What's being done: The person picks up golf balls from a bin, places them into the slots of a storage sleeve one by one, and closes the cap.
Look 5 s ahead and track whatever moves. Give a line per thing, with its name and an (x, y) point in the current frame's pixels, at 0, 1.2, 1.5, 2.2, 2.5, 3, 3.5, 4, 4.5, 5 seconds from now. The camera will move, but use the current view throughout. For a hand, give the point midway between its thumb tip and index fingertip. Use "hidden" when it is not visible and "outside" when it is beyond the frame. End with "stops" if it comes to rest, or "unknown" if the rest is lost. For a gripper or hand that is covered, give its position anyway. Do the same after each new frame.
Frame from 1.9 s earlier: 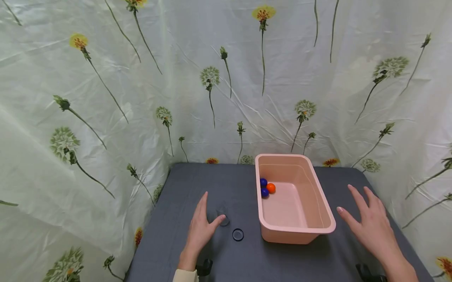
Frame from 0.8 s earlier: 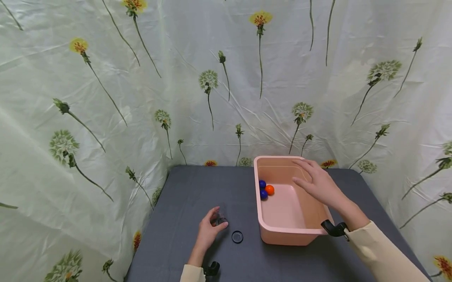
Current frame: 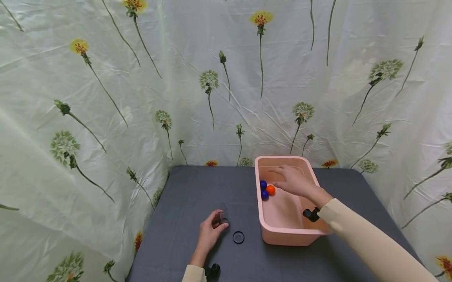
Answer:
orange golf ball: (270, 190) (270, 190) (272, 192) (277, 194) (278, 192) (280, 192) (275, 190) (268, 191) (263, 189) (256, 192)
clear plastic storage sleeve: (222, 215) (222, 215) (223, 215) (224, 213) (225, 212) (228, 211) (231, 211) (235, 210) stops
left hand: (223, 220) (223, 220) (224, 220) (226, 217) (226, 216) (229, 216) (232, 215) (235, 215) stops
right hand: (268, 178) (269, 190) (270, 193) (275, 196) (276, 195) (276, 194) (272, 192) (265, 195) (258, 192) (251, 195)

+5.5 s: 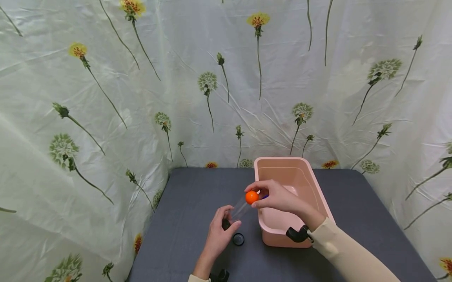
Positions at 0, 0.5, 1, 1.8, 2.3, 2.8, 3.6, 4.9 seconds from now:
orange golf ball: (252, 197) (252, 198) (231, 222) (229, 221) (228, 221) (226, 221) (225, 222) (227, 225)
right hand: (247, 201) (247, 201) (245, 202) (253, 185) (259, 178) (262, 186) (262, 200) (266, 200)

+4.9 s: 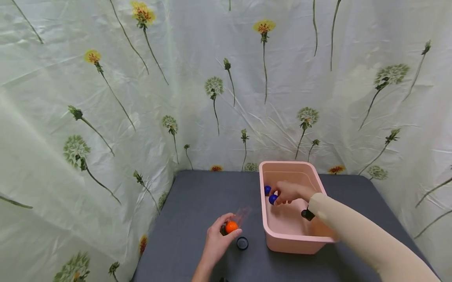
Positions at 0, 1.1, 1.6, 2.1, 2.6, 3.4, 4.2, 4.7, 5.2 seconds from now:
blue golf ball: (273, 200) (278, 194) (275, 197) (269, 205) (266, 209) (259, 212) (243, 225) (244, 224) (239, 222)
right hand: (270, 203) (273, 198) (270, 201) (264, 208) (260, 211) (254, 214) (261, 206) (266, 187) (265, 184)

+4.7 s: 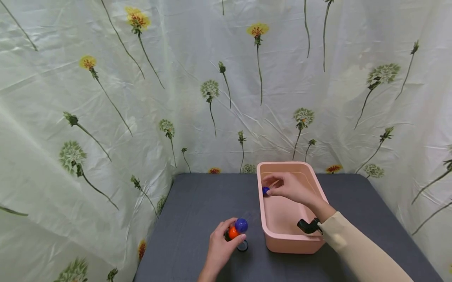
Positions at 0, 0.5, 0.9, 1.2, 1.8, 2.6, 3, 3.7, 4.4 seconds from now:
blue golf ball: (266, 191) (266, 191) (266, 191) (265, 190) (270, 200) (269, 196) stops
right hand: (264, 188) (263, 184) (265, 190) (266, 192) (269, 204) (268, 200) (267, 197) stops

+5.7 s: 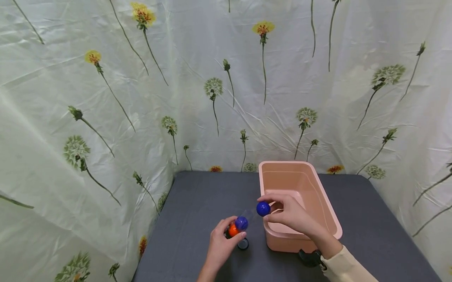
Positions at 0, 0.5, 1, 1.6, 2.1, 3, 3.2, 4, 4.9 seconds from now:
orange golf ball: (234, 230) (235, 231) (233, 233) (214, 229) (201, 230) (207, 234) (209, 235) (212, 237) (213, 237)
blue golf ball: (242, 223) (243, 225) (240, 226) (220, 222) (205, 221) (212, 226) (213, 226) (217, 228) (218, 229)
blue golf ball: (263, 208) (260, 212) (248, 219) (226, 213) (208, 212) (215, 216) (217, 217) (221, 219) (224, 221)
clear plastic storage sleeve: (242, 222) (243, 224) (241, 225) (220, 222) (205, 221) (212, 225) (213, 226) (217, 227) (218, 229)
black round cap: (243, 244) (243, 244) (243, 244) (243, 244) (243, 244) (243, 244) (243, 246) (243, 248) (233, 236)
left hand: (241, 226) (242, 227) (239, 230) (219, 224) (203, 224) (211, 228) (212, 229) (216, 230) (218, 231)
right hand: (259, 211) (255, 214) (252, 215) (238, 227) (227, 243) (238, 246) (238, 248) (237, 251) (228, 238)

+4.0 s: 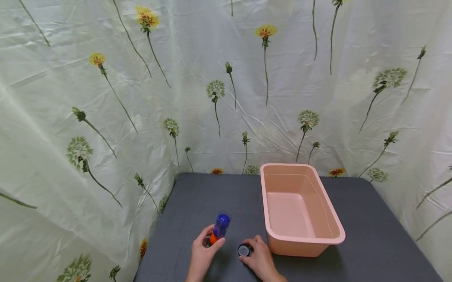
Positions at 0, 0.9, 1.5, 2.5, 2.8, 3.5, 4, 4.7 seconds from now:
orange golf ball: (214, 239) (215, 240) (223, 240) (235, 244) (234, 245) (233, 244) (235, 242) (239, 239)
blue golf ball: (219, 230) (220, 232) (228, 233) (242, 238) (242, 239) (241, 238) (243, 236) (243, 233)
blue golf ball: (223, 221) (226, 223) (233, 223) (250, 231) (250, 233) (247, 231) stops
clear plastic storage sleeve: (219, 230) (220, 231) (228, 232) (242, 237) (243, 239) (241, 237) (243, 235) (243, 233)
black round cap: (244, 251) (235, 238) (247, 228) (259, 226) (259, 229) (256, 226) (256, 224) (250, 221)
left hand: (218, 233) (219, 233) (227, 234) (242, 241) (242, 243) (241, 240) (243, 240) (244, 236)
right hand: (239, 254) (230, 240) (241, 230) (250, 230) (250, 235) (248, 231) (249, 228) (259, 218)

